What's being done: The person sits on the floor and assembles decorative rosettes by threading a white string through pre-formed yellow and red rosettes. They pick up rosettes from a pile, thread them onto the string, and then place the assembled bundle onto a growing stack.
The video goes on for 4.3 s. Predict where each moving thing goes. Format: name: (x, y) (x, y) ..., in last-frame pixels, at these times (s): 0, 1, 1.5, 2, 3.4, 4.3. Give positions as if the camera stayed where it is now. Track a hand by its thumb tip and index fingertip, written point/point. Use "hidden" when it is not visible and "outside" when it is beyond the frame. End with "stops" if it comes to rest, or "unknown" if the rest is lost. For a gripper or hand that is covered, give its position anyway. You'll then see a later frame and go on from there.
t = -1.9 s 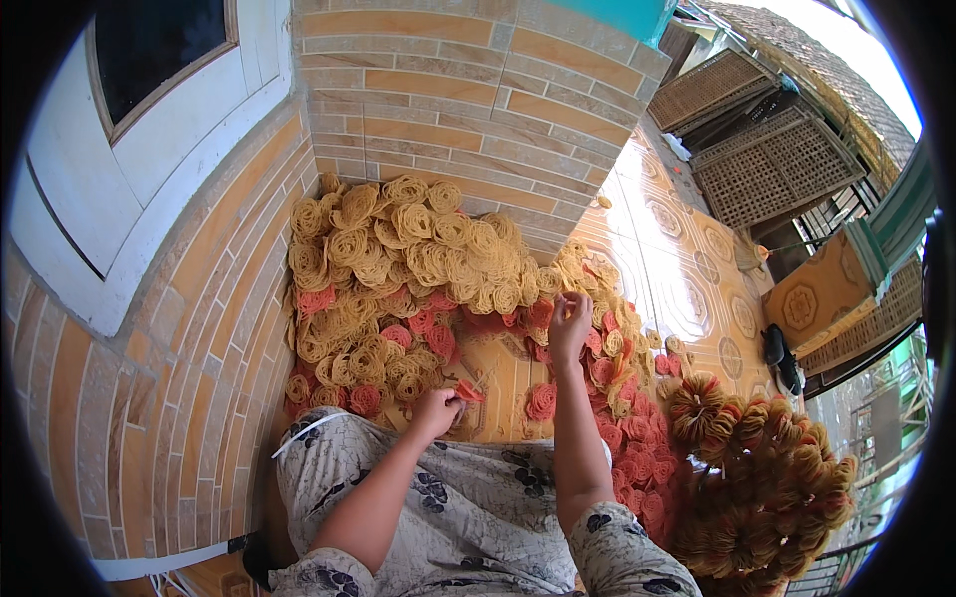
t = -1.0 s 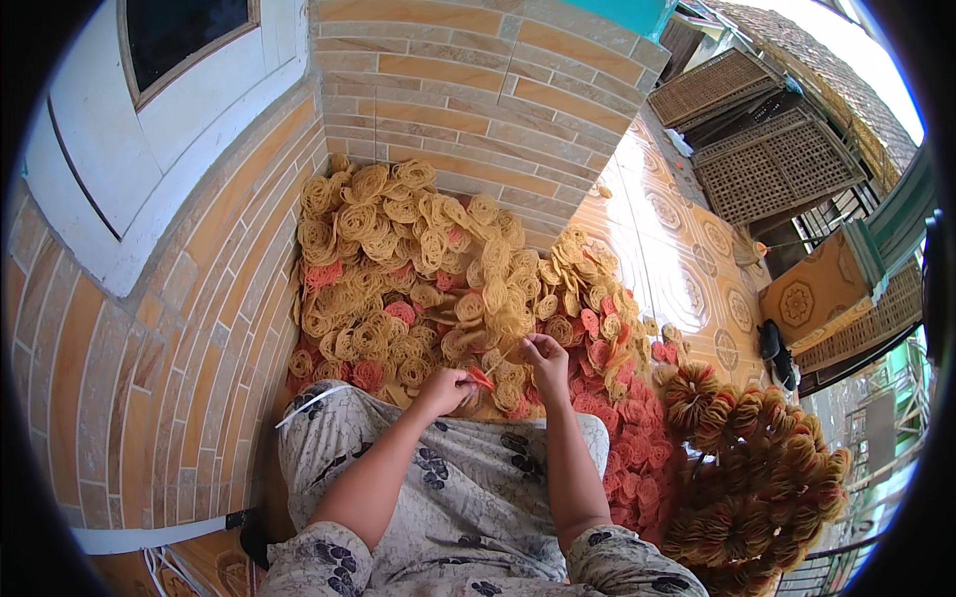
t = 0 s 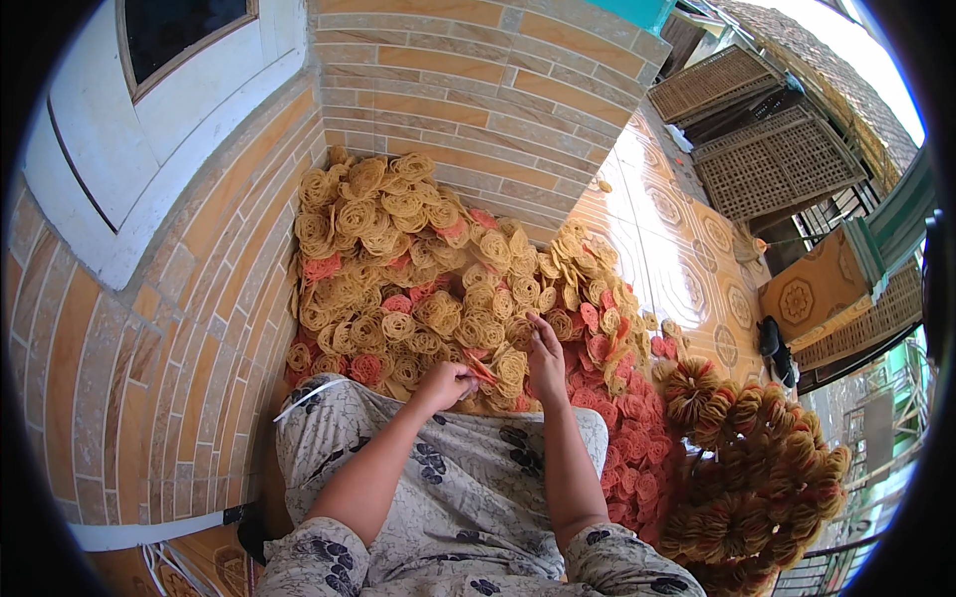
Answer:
right hand: (531, 335)/(528, 315) (529, 333)/(529, 328) (531, 333)/(530, 329) (520, 336)/(521, 332) (513, 335)/(515, 337) (522, 352)/(527, 349)

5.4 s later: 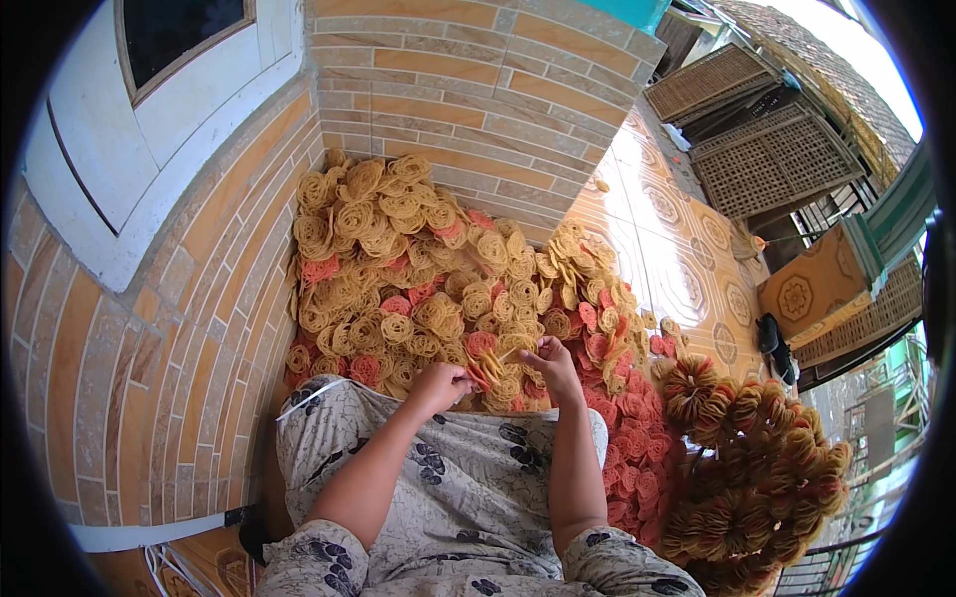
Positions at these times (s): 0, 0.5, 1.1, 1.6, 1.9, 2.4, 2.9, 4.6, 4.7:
white string with needle and threaded rosettes: (484, 370) (485, 371) (485, 371) (488, 369) (490, 367) (481, 382) (472, 386) (468, 378) (467, 378)
red rosette: (481, 343) (481, 343) (481, 343) (481, 343) (481, 343) (481, 343) (481, 343) (501, 316) (500, 316)
left hand: (471, 383)/(469, 383) (472, 384)/(470, 386) (470, 384)/(468, 385) (476, 383)/(476, 385) (472, 381)/(472, 382) (454, 357)/(448, 343) (480, 368)/(478, 363) (466, 360)/(467, 362) (466, 361)/(467, 362)
right hand: (523, 351)/(535, 345) (520, 348)/(537, 345) (518, 352)/(534, 347) (534, 347)/(535, 342) (530, 351)/(523, 343) (502, 358)/(514, 352) (508, 317)/(519, 316) (509, 323)/(510, 328) (508, 320)/(508, 326)

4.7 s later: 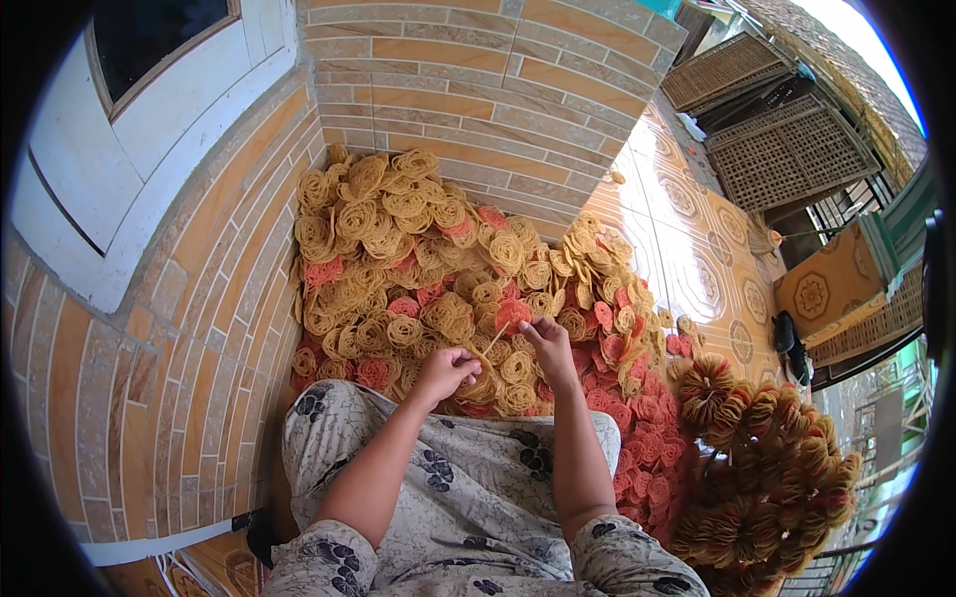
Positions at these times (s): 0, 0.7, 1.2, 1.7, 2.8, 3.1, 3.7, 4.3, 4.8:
white string with needle and threaded rosettes: (478, 381) (481, 355) (486, 357) (488, 355) (469, 380) (472, 380) (482, 375) (484, 373) (494, 369)
red rosette: (512, 316) (485, 349) (490, 351) (492, 347) hidden hidden hidden hidden hidden
yellow rosette: hidden hidden hidden hidden hidden (523, 339) (488, 361) hidden hidden
right hand: (520, 321)/(521, 327) (523, 314)/(528, 305) (528, 315)/(526, 313) (534, 317)/(532, 315) (520, 348)/(521, 331) (529, 342)/(536, 338) (535, 331)/(547, 326) (544, 326)/(544, 326) (546, 332)/(562, 327)

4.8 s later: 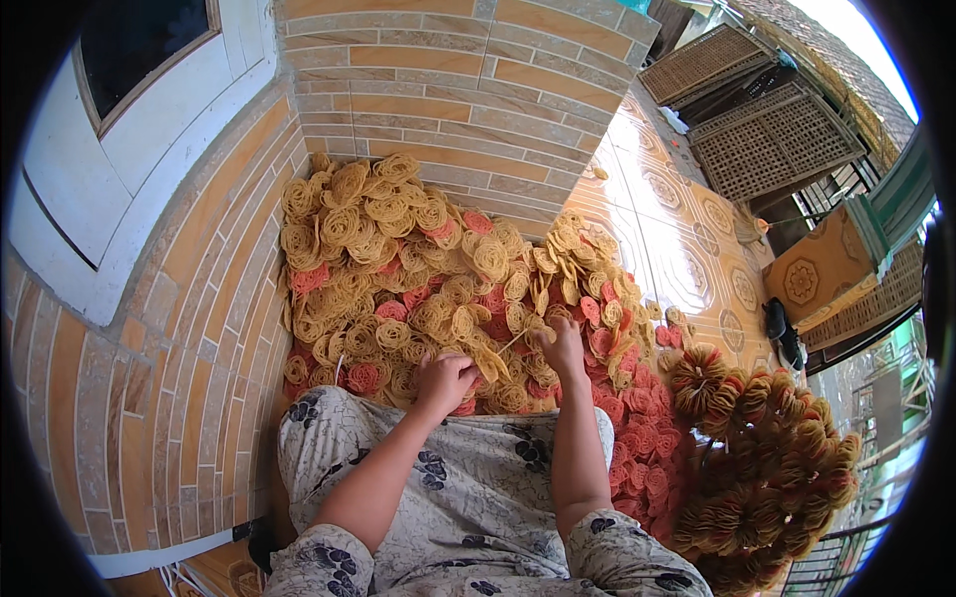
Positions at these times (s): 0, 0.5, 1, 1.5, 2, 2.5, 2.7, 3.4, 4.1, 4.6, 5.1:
white string with needle and threaded rosettes: (484, 369) (487, 366) (486, 365) (473, 354) (477, 358) (477, 356) (476, 354) (481, 357) (482, 358) (477, 350) (486, 358)
yellow rosette: (538, 334) (523, 332) (528, 330) (512, 330) (507, 322) hidden hidden hidden hidden hidden hidden
left hand: (478, 370)/(474, 365) (482, 367)/(478, 368) (480, 367)/(477, 367) (466, 358)/(464, 357) (470, 362)/(467, 366) (471, 362)/(468, 366) (471, 360)/(468, 364) (473, 362)/(469, 364) (469, 366)/(465, 364) (463, 356)/(460, 359) (470, 366)/(468, 367)
right hand: (534, 329)/(550, 324) (542, 327)/(529, 321) (560, 313)/(535, 304) (508, 333)/(517, 314) (519, 322)/(520, 320) (515, 324)/(527, 315) (525, 323)/(527, 321) (519, 330)/(514, 330) (529, 328)/(530, 327) (502, 353)/(510, 333) (537, 323)/(537, 323)

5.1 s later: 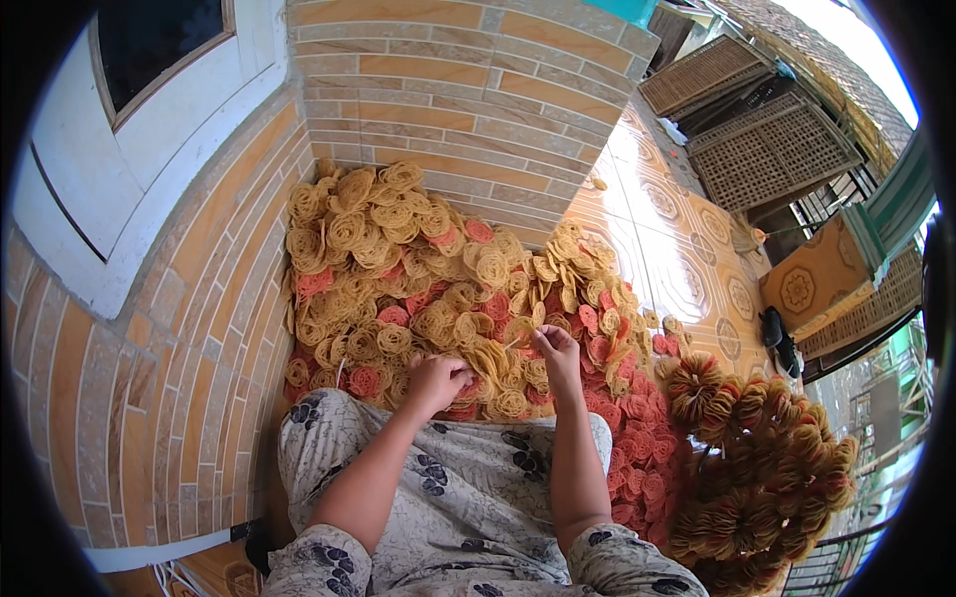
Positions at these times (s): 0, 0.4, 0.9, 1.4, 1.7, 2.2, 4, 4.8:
white string with needle and threaded rosettes: (485, 364) (484, 358) (471, 344) (474, 348) (471, 345) (483, 355) (479, 392) (488, 392)
left hand: (471, 372)/(468, 373) (469, 367)/(468, 371) (460, 358)/(459, 361) (464, 362)/(462, 365) (459, 362)/(456, 362) (468, 369)/(465, 372) (358, 364)/(344, 354) (326, 358)/(326, 361)
right hand: (536, 330)/(537, 330) (529, 343)/(543, 331) (507, 330)/(518, 321) (516, 325)/(524, 324) (503, 349)/(505, 345) (559, 357)/(563, 347) (544, 340)/(546, 343) (544, 348)/(549, 349)

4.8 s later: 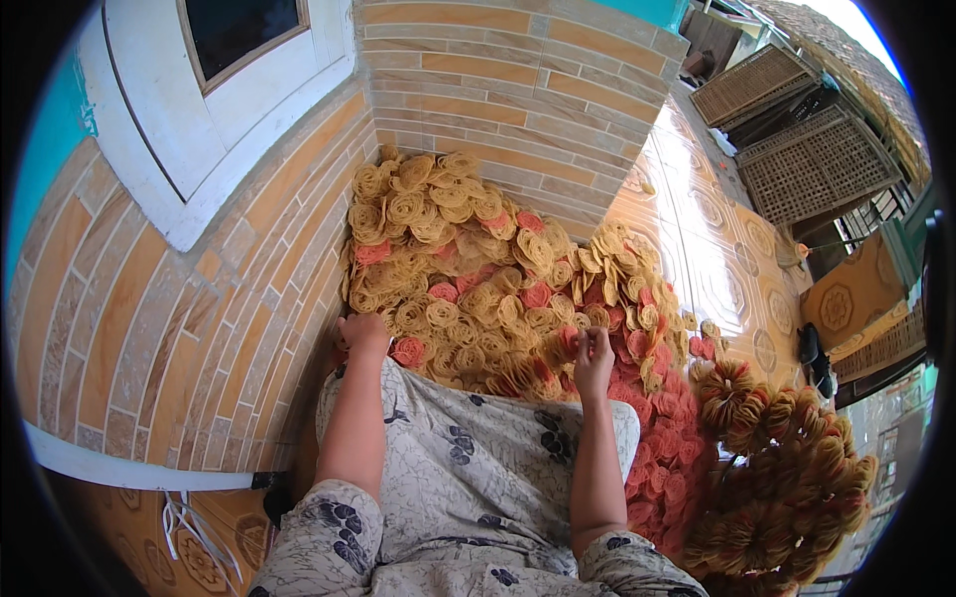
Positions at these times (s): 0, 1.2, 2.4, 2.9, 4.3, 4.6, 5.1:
white string with needle and threaded rosettes: (526, 373) (556, 332) (488, 374) (510, 377) stops
small bunch of yellow rosettes: hidden hidden (501, 305) (550, 307) (554, 306) (554, 304) (546, 306)
left hand: (374, 329)/(374, 333) (396, 291)/(398, 294) (488, 357)/(486, 349) (529, 344)/(525, 344) (524, 347)/(519, 348) stops
right hand: (582, 334)/(587, 336) (681, 292)/(677, 297) (501, 319)/(495, 296) (575, 310)/(573, 310) (570, 307)/(575, 299) (569, 306)/(569, 300) (559, 314)/(554, 307)

